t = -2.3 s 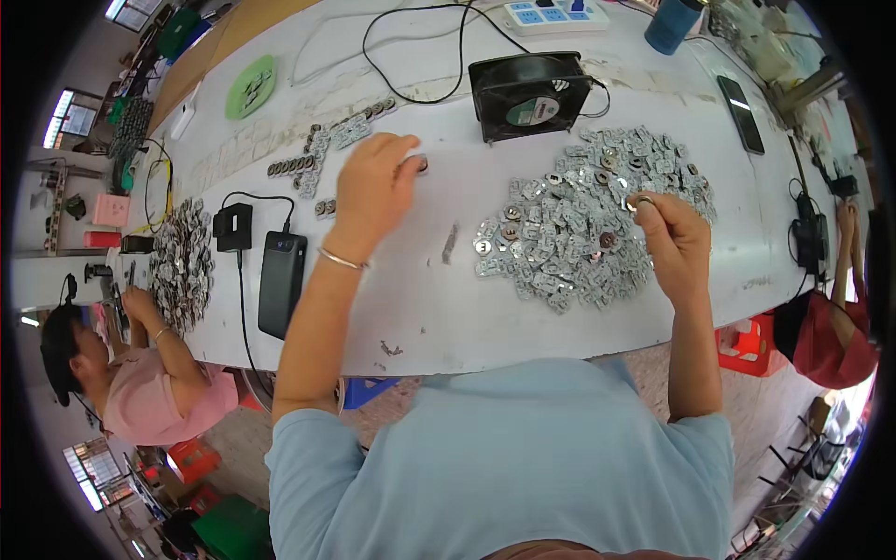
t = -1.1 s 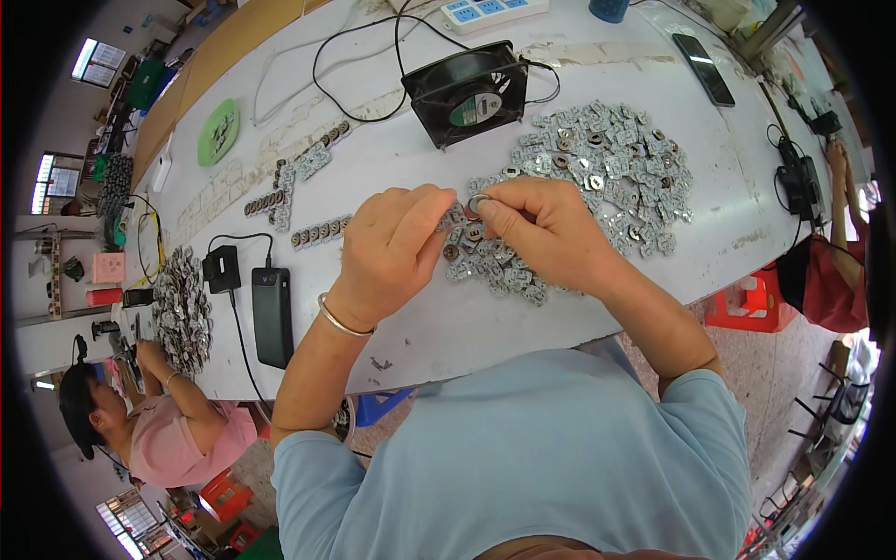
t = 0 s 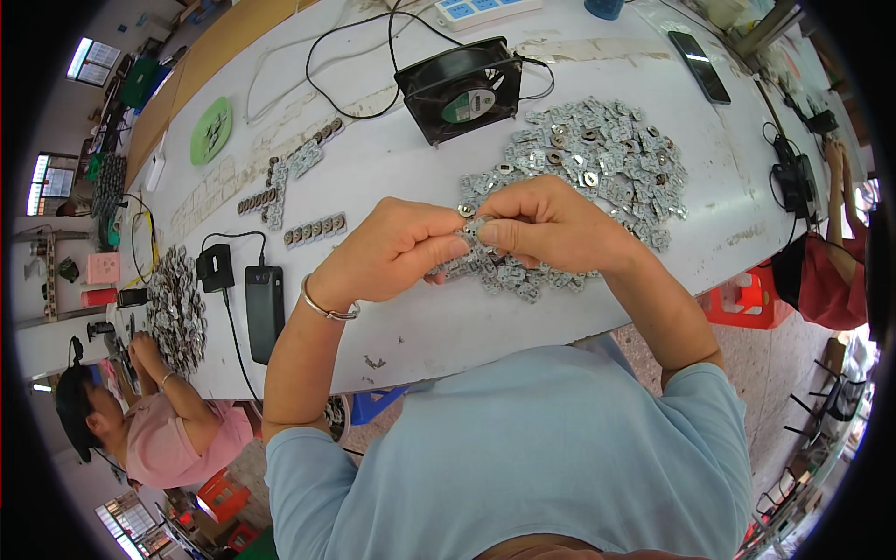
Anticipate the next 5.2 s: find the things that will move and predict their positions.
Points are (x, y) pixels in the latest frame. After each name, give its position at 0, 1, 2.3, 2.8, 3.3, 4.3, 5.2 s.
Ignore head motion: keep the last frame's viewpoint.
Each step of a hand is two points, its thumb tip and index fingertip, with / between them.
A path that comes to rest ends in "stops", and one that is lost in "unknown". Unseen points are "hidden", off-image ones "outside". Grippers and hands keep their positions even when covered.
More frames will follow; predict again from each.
strip of small circuit boards: (463, 232) hidden hidden (467, 220) (462, 223) (453, 231) (414, 159)
silver coin cell battery: (483, 227) (468, 173) (442, 133) (450, 145) (506, 203) (478, 209) (454, 141)
left hand: (466, 245)/(453, 258) (437, 191)/(448, 164) (424, 156)/(418, 131) (431, 167)/(428, 149) (496, 239)/(501, 188) (457, 243)/(461, 254) (425, 161)/(425, 141)
right hand: (483, 236)/(488, 250) (472, 178)/(495, 196) (445, 138)/(459, 148) (452, 147)/(464, 167) (525, 201)/(524, 209) (477, 211)/(487, 235) (454, 146)/(463, 158)

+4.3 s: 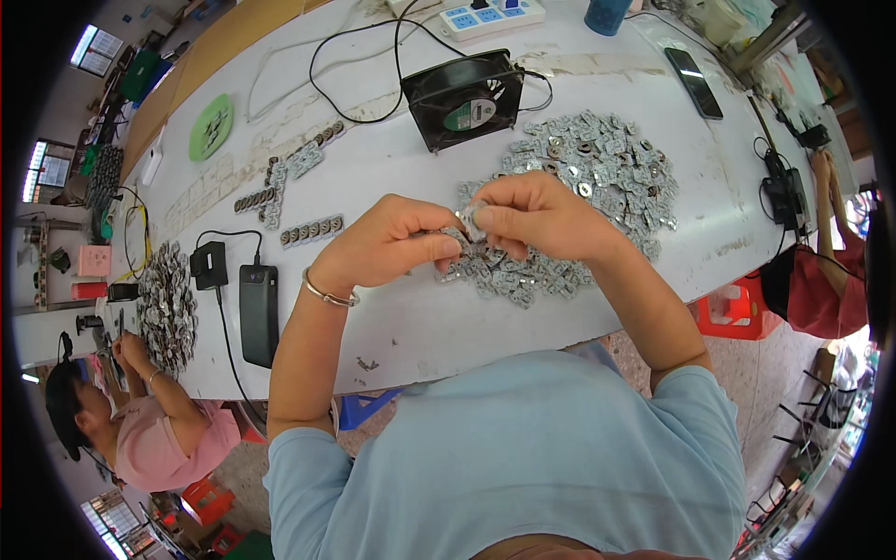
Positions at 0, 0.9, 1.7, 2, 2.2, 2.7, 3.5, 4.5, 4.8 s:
strip of small circuit boards: (451, 235) (414, 164) (487, 221) (469, 223) (462, 222) hidden hidden (483, 232) (467, 233)
silver coin cell battery: (476, 214) (453, 148) (512, 210) (485, 220) (478, 218) (485, 186) (460, 156) (493, 220) (477, 232)
left hand: (454, 246)/(458, 257) (425, 167)/(426, 147) (500, 238)/(506, 187) (493, 251)/(499, 182) (483, 248)/(496, 185) (460, 221)/(468, 224) (438, 178)/(442, 154) (500, 237)/(500, 175) (497, 251)/(492, 177)
right hand: (475, 216)/(484, 240) (454, 153)/(462, 165) (526, 212)/(520, 213) (492, 229)/(495, 236) (484, 230)/(494, 235) (483, 196)/(495, 221) (461, 165)/(476, 183) (499, 222)/(490, 218) (484, 236)/(489, 236)

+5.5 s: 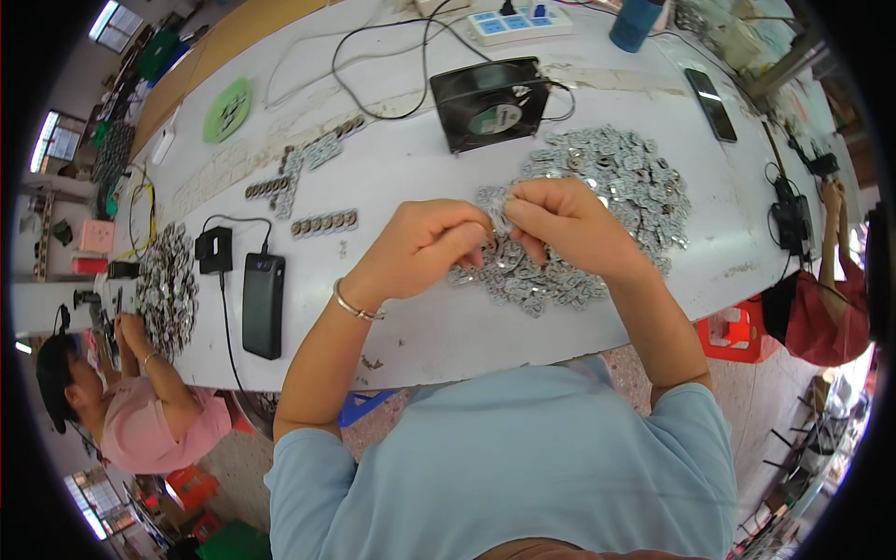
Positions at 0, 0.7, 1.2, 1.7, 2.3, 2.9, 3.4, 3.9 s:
silver coin cell battery: (510, 204) (504, 181) (501, 168) (556, 198) (502, 221) hidden hidden (513, 207)
left hand: (486, 242)/(489, 252) (471, 191)/(488, 171) (484, 189)/(482, 168) (506, 221)/(516, 188) (488, 207)/(488, 159) (509, 214)/(490, 153) (512, 194)/(492, 158) (487, 211)/(481, 239)
right hand: (508, 216)/(520, 242) (505, 190)/(513, 212) (504, 172)/(511, 194) (560, 209)/(557, 207) (507, 232)/(505, 238) (499, 243)/(497, 251) (507, 236)/(504, 237) (513, 211)/(518, 232)

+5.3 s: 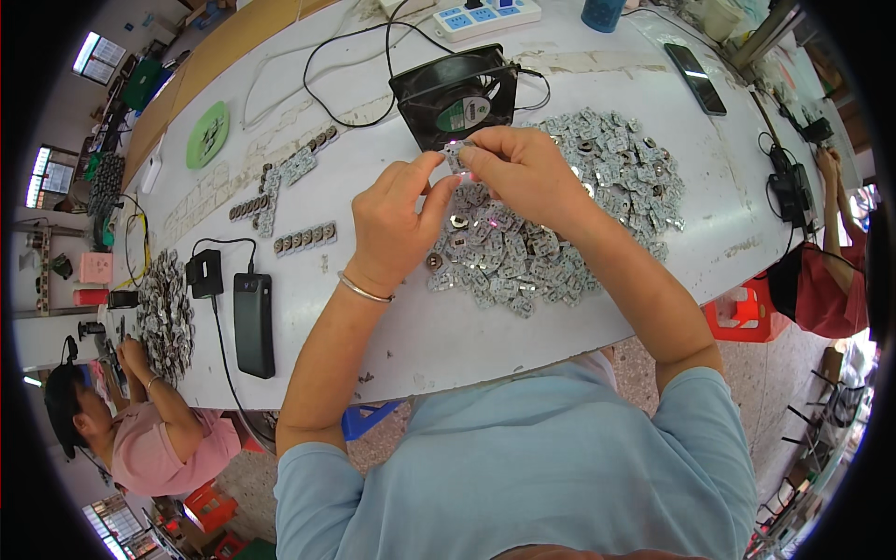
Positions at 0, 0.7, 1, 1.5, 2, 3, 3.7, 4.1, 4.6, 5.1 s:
strip of small circuit boards: (305, 239) (305, 239) (305, 239) (305, 239) (305, 239) (305, 239) (335, 240) (358, 239) (380, 231) (412, 230)
silver coin cell battery: (463, 151) (503, 206) (480, 215) (480, 198) (465, 174) (537, 185) (491, 228) (462, 256) (463, 233) (472, 249)
left hand: (447, 176)/(442, 156) (447, 227)/(476, 190) (444, 240)/(458, 157) (442, 224)/(463, 185) (434, 188)/(449, 166) (496, 228)/(491, 218) (341, 246)/(339, 230) (371, 244)/(360, 231) (383, 242)/(396, 205) (346, 242)/(380, 187)
right hand: (464, 154)/(469, 169) (511, 211)/(510, 217) (485, 223)/(484, 241) (481, 205)/(484, 230) (467, 177)/(469, 197) (543, 191)/(538, 185) (444, 291)/(441, 290) (468, 266)/(466, 259) (463, 242)/(454, 251) (474, 261)/(469, 263)

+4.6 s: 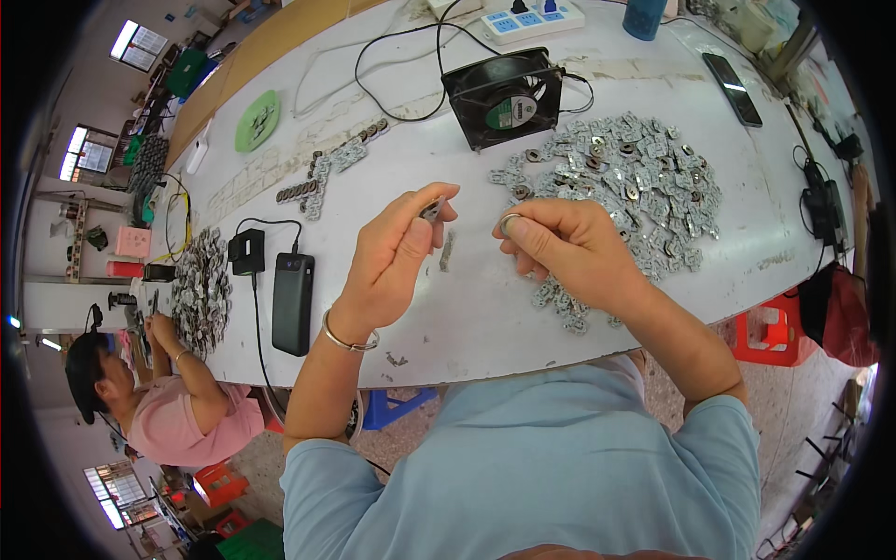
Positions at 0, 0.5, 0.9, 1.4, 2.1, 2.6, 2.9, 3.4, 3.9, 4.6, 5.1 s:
strip of small circuit boards: (431, 211) (463, 212) (457, 289) (500, 275) (507, 301) (498, 277) hidden hidden hidden (508, 231) (505, 240)
silver coin cell battery: (510, 221) (516, 238) hidden hidden (536, 292) (527, 268) (522, 204) (508, 178) (496, 143) (523, 222) (520, 220)
left hand: (433, 223)/(447, 191) (399, 219)/(434, 171) (471, 285)/(494, 260) (496, 273)/(496, 261) (517, 312)/(513, 306) (507, 294)/(501, 295) (482, 226)/(487, 207) (484, 191)/(485, 172) (480, 168)/(474, 150) (527, 240)/(533, 166) (529, 261)/(543, 176)
right hand: (510, 229)/(500, 239) (518, 249)/(513, 252) (504, 300)/(500, 291) (529, 275)/(528, 273) (540, 300)/(536, 305) (527, 270)/(527, 288) (519, 215)/(516, 232) (509, 184)/(516, 202) (496, 151)/(503, 164) (534, 229)/(532, 234) (514, 240)/(514, 238)

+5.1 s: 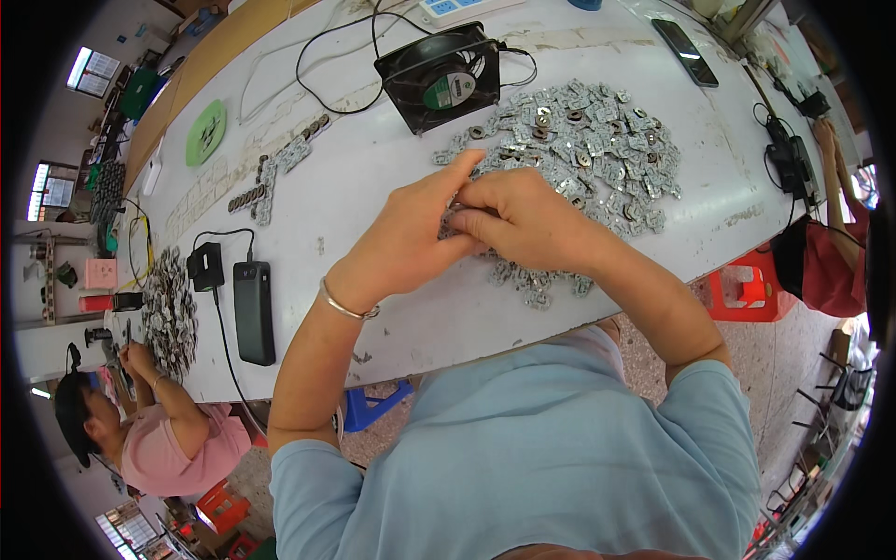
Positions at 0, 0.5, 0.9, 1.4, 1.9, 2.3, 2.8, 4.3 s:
strip of small circuit boards: (449, 221) (438, 218) (433, 211) (428, 204) (422, 196) (448, 214) (442, 208) (403, 150)
silver coin cell battery: (465, 199) (461, 196) (459, 162) (439, 128) (457, 161) (462, 200) (465, 194) (447, 125)
left hand: (480, 241)/(485, 152) (443, 236)/(437, 248) (433, 184)/(440, 156) (419, 156)/(418, 135) (445, 178)/(432, 161) (471, 227)/(470, 149) (445, 231)/(437, 231) (417, 154)/(414, 130)
right hand: (461, 221)/(462, 219) (458, 202)/(458, 222) (462, 169)/(483, 186) (438, 135)/(444, 144) (467, 163)/(478, 178) (474, 203)/(480, 212) (470, 199)/(475, 204) (448, 129)/(450, 140)

